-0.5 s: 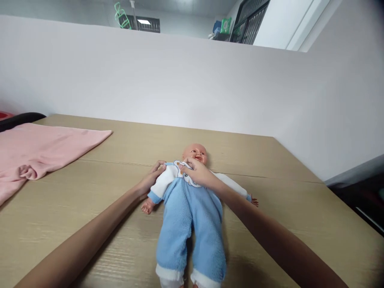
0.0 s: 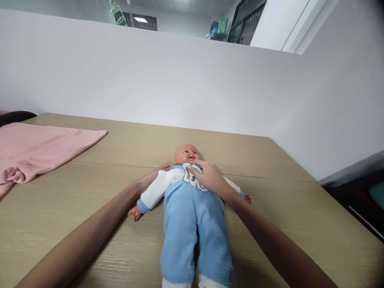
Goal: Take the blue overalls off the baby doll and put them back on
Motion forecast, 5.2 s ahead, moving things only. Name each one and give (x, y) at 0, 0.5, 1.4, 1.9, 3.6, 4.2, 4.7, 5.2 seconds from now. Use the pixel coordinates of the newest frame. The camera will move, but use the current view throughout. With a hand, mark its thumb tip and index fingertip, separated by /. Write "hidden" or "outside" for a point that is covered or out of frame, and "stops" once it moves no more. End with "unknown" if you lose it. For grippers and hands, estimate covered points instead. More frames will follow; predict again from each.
baby doll: (193, 196) (188, 198) (188, 206) (190, 205) (189, 202) (187, 202) (188, 209) (187, 208)
blue overalls: (196, 216) (189, 218) (189, 223) (190, 221) (192, 218) (190, 217) stops
right hand: (188, 166)/(190, 169) (197, 176)/(197, 178) (243, 200)/(244, 192) (220, 187)/(221, 176) (214, 188)/(210, 169) (231, 187)/(227, 177) (212, 195)/(210, 192) (210, 185)/(212, 188)

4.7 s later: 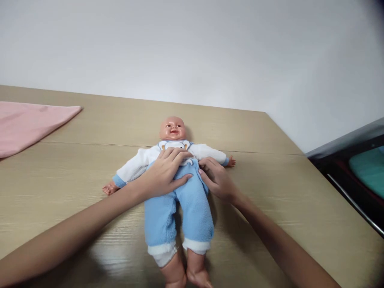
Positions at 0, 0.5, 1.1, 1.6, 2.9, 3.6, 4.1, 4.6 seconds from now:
baby doll: (177, 186) (177, 185) (177, 183) (178, 179) (200, 183) (188, 184) (169, 179) (163, 178)
blue overalls: (178, 196) (178, 194) (178, 192) (180, 191) (203, 195) (193, 194) (171, 197) (163, 195)
left hand: (192, 175)/(195, 159) (191, 178)/(193, 165) (147, 127)/(146, 129) (149, 140)/(149, 141) (166, 158)/(168, 156) (151, 155)/(163, 147) (138, 148)/(147, 152) (137, 140)/(147, 148)
right hand: (201, 171)/(199, 169) (200, 161)/(202, 164) (207, 161)/(204, 162) (215, 151)/(209, 148) (170, 149)/(166, 138) (186, 143)/(185, 128) (182, 166)/(181, 151) (172, 163)/(171, 149)

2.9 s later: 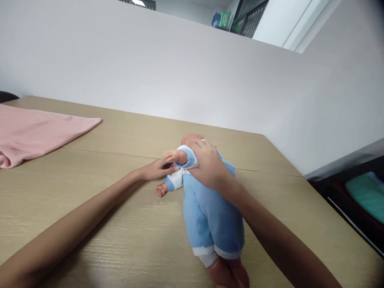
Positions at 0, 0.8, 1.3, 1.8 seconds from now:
baby doll: (208, 196) (201, 195) (180, 190) (174, 189)
blue overalls: (211, 208) (205, 205) (182, 208) (175, 206)
left hand: (178, 169)/(178, 168) (168, 166)/(176, 159) (155, 159)/(160, 163) (156, 151)/(159, 160)
right hand: (186, 161)/(183, 151) (207, 156)/(206, 144) (197, 177)/(195, 164) (188, 174)/(188, 161)

